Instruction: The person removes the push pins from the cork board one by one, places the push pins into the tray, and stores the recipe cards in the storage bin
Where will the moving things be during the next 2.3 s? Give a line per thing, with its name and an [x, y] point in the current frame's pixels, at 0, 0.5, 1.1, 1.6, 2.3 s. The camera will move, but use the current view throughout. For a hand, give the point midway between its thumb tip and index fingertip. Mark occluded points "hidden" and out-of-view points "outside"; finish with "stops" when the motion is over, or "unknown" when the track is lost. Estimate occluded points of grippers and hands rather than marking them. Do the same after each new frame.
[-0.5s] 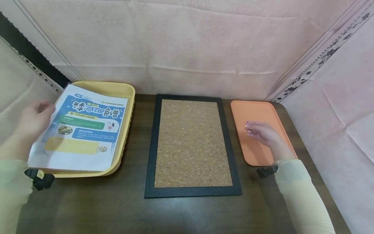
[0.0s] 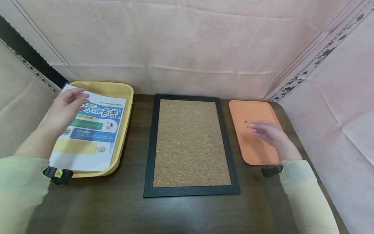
small push pin: [252, 125] [256, 128] [253, 133] [248, 136] [248, 136]
left hand: [84, 91] [114, 96] [145, 104] [156, 110] unknown
right hand: [251, 124] [255, 126] [252, 131] [247, 134] unknown

